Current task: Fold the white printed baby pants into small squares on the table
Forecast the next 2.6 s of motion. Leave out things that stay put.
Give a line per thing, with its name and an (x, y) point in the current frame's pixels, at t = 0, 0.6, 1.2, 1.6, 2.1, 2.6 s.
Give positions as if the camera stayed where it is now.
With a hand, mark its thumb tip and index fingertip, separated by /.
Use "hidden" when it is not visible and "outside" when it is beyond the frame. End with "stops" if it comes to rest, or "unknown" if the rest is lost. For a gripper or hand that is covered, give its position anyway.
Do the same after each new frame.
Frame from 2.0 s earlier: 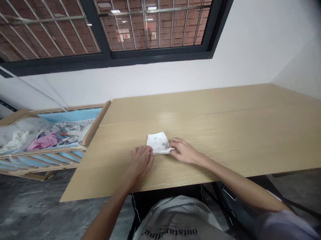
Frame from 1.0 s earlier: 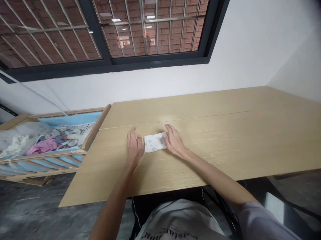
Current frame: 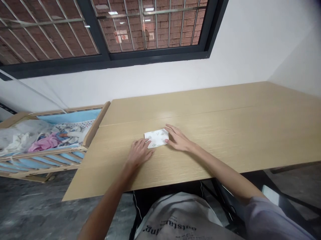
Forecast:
white printed baby pants: (156, 138) (157, 135) (158, 147) (158, 148) (157, 145) (158, 148)
left hand: (152, 150)/(152, 142) (147, 133)/(147, 132) (151, 153)/(150, 154) (156, 156)/(151, 152) (166, 167)/(162, 158) (166, 166)/(161, 156)
right hand: (165, 141)/(163, 128) (165, 134)/(161, 131) (159, 138)/(156, 132) (154, 142)/(148, 133) (159, 166)/(148, 155) (157, 145)/(149, 137)

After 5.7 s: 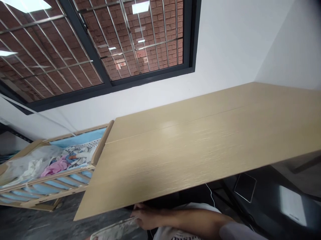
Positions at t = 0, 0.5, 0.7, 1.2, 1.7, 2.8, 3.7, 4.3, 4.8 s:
white printed baby pants: (116, 231) (114, 233) (113, 232) (154, 177) (168, 156) (164, 142) (163, 142) (160, 149) (154, 156)
right hand: (135, 225)/(129, 222) (131, 228)/(135, 222) (136, 223)/(138, 216) (173, 154)/(171, 153) (175, 134)/(176, 133) (171, 125)/(171, 124) (170, 128)/(172, 128) (160, 124)/(161, 123) (149, 130)/(149, 129)

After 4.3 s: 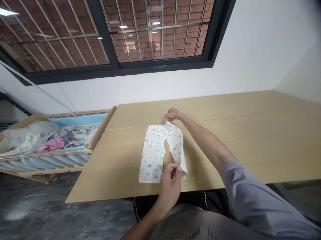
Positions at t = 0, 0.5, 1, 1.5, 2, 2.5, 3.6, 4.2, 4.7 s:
white printed baby pants: (161, 145) (154, 152) (153, 156) (153, 156) (153, 152) (153, 156) (153, 152) (159, 163) (157, 147)
left hand: (180, 167)/(181, 172) (145, 178)/(145, 182) (142, 183)/(143, 184) (154, 200)/(152, 187) (161, 201)/(161, 184) (161, 199)/(161, 182) (149, 188)/(151, 177) (147, 203)/(158, 196) (148, 139)/(151, 138)
right hand: (165, 119)/(166, 119) (151, 124)/(152, 122) unknown

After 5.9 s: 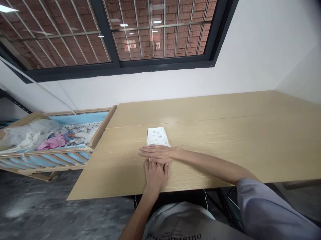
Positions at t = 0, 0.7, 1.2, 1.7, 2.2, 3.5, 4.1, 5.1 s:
white printed baby pants: (158, 140) (158, 143) (157, 140) (158, 140) (161, 140) (160, 137) (160, 137) (165, 145)
left hand: (166, 165)/(159, 159) (164, 163)/(159, 154) (152, 158)/(155, 154) (148, 158)/(153, 156) (151, 139)/(153, 138) (161, 141)/(155, 132) (157, 141)/(157, 136) (161, 150)/(157, 150)
right hand: (149, 160)/(140, 154) (151, 134)/(148, 128) (162, 146)/(159, 143) (169, 153)/(168, 153) (171, 136)/(170, 137) (163, 139)/(164, 131) (167, 144)/(162, 133) (165, 138)/(163, 133)

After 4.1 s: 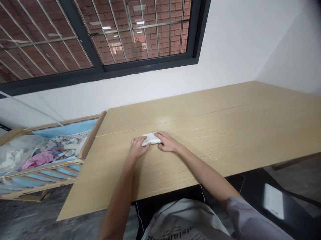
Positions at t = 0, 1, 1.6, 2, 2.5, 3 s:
white printed baby pants: (151, 139) (157, 147) stops
left hand: (150, 144)/(149, 139) (154, 153)/(150, 153) (167, 166)/(161, 156) (165, 166)/(160, 155) (160, 160)/(156, 152) (154, 149)/(150, 150)
right hand: (159, 145)/(154, 135) (157, 140)/(154, 135) (156, 160)/(146, 153) (157, 147)/(149, 141) (158, 139)/(154, 130) (160, 141)/(159, 139)

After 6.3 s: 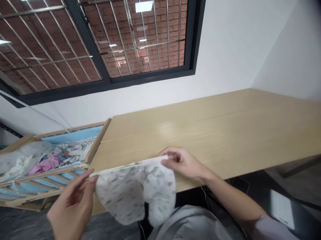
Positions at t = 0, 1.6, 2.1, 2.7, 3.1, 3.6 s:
white printed baby pants: (139, 185) (163, 145) (160, 142) (159, 142) (152, 153) (150, 159)
left hand: (100, 172)/(96, 167) (164, 136)/(162, 135) (201, 175)/(195, 170) (186, 163)/(187, 168) (155, 167)/(160, 173) (141, 178)/(142, 185)
right hand: (161, 164)/(158, 161) (166, 126)/(167, 125) (166, 128)/(168, 127) (164, 125)/(165, 124) (150, 126)/(151, 124) (142, 133)/(143, 132)

